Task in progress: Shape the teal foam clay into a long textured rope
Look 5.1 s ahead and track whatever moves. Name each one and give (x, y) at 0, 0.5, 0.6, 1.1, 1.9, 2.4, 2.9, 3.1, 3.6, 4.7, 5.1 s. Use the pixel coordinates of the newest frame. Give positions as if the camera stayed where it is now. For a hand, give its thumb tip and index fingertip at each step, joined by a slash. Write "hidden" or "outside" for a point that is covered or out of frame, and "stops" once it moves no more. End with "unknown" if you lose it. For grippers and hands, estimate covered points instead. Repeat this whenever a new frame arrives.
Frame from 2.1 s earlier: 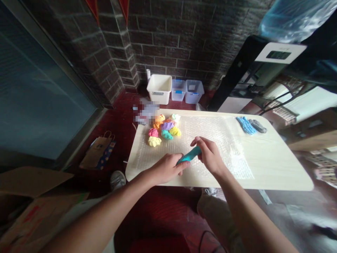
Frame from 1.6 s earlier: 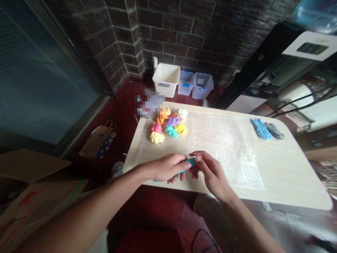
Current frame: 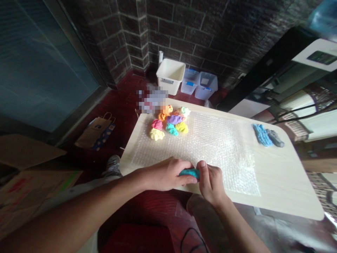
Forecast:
teal foam clay strip: (188, 173) (190, 170) (190, 171) (193, 171) (189, 167) (187, 171) (192, 169) (191, 165) (192, 165) (191, 168) (189, 169)
left hand: (198, 181)/(189, 181) (197, 177)/(190, 177) (197, 178)/(190, 178) (193, 176)/(191, 173) (189, 171)/(187, 171) (191, 177)/(188, 176) (190, 173)/(189, 175) (190, 167)/(189, 173) (194, 170)/(196, 169) (195, 171)/(193, 176) (197, 173)/(199, 168)
right hand: (201, 163)/(199, 181) (208, 160)/(198, 172) (204, 163)/(199, 175) (201, 158)/(198, 181) (198, 153)/(192, 170) (197, 160)/(196, 180) (205, 160)/(195, 173) (200, 170)/(196, 161) (198, 171)/(197, 167) (201, 176)/(194, 169) (202, 177)/(195, 170)

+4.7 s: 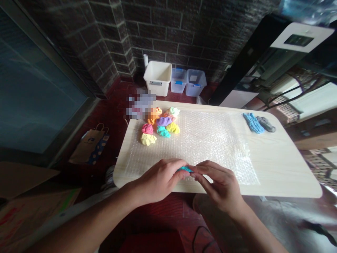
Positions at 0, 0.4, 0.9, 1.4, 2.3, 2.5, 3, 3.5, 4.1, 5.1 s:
teal foam clay strip: (184, 169) (182, 170) (181, 171) (182, 166) (183, 174) (181, 176) (183, 172) (183, 171) (186, 171) (185, 173)
left hand: (189, 171)/(188, 176) (191, 173)/(193, 167) (190, 171)/(190, 173) (190, 176)/(189, 173) (194, 185)/(192, 179) (191, 181)/(190, 179) (190, 175)/(190, 178) (193, 176)/(193, 173) (190, 175)/(188, 178) (192, 179)/(190, 177)
right hand: (195, 175)/(186, 170) (196, 176)/(187, 170) (195, 176)/(188, 171) (194, 175)/(191, 172) (195, 180)/(190, 172) (193, 182)/(190, 175) (194, 178)/(190, 167) (196, 177)/(192, 171) stops

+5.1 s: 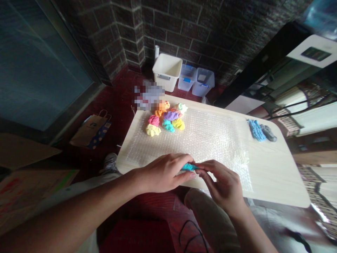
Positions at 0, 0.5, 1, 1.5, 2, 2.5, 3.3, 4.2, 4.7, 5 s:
left hand: (194, 174)/(191, 172) (193, 172)/(187, 175) (193, 171)/(186, 178) (195, 173)/(194, 172) (196, 173)/(196, 172) (195, 169)/(195, 173) (195, 169)/(195, 172) (194, 173)/(194, 169) (194, 174)/(194, 168) (194, 172)/(193, 173)

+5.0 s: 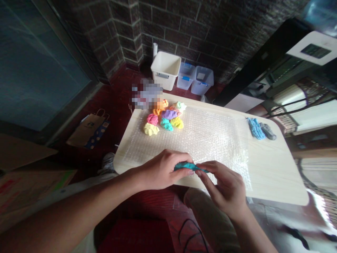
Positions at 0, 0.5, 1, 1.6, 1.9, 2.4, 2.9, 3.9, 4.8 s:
teal foam clay strip: (186, 166) (186, 165) (186, 165) (185, 166) (185, 166) (185, 167) (185, 167) (185, 167) (164, 163)
left hand: (193, 171)/(192, 173) (193, 169)/(192, 171) (195, 171)/(196, 170) (194, 172)/(194, 169) (192, 170)/(189, 174) (193, 174)/(192, 172) (189, 172)/(184, 176) (187, 174)/(185, 173) (167, 168)/(161, 172)
right hand: (199, 174)/(196, 170) (199, 173)/(195, 167) (200, 173)/(198, 168) (199, 173)/(195, 169) (197, 176)/(192, 168) (198, 174)/(192, 169) (195, 174)/(188, 169) (189, 170)/(186, 166) (171, 171)/(161, 161)

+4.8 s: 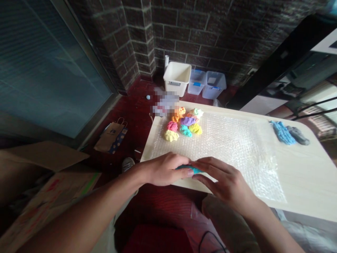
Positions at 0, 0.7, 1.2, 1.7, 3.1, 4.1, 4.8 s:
teal foam clay strip: (191, 168) (194, 165) (195, 165) (202, 170) (198, 167) (197, 167) (201, 171)
left hand: (194, 173)/(187, 177) (196, 169)/(189, 174) (200, 169)/(197, 173) (200, 171)/(191, 178) (197, 170)/(188, 177) (199, 170)/(194, 176) (200, 170)/(194, 179)
right hand: (198, 176)/(188, 167) (201, 171)/(195, 166) (202, 171)/(193, 163) (201, 174)/(192, 166) stops

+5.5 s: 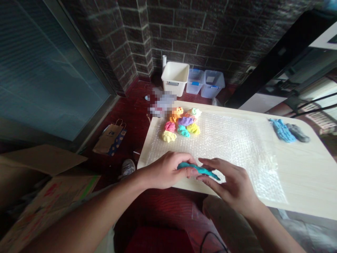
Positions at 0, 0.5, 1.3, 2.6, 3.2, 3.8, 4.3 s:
teal foam clay strip: (196, 168) (193, 168) (193, 168) (188, 169) (188, 168) (191, 169) (194, 167)
left hand: (199, 172)/(198, 171) (197, 171)/(200, 172) (197, 175)/(199, 165) (200, 173)/(196, 180) (197, 173)/(198, 169) (199, 180)/(201, 157) (198, 173)/(196, 173)
right hand: (202, 177)/(198, 164) (201, 177)/(198, 167) (202, 171)/(195, 168) (208, 172)/(206, 173) (203, 175)/(200, 169) (199, 175)/(195, 170) (200, 175)/(197, 169)

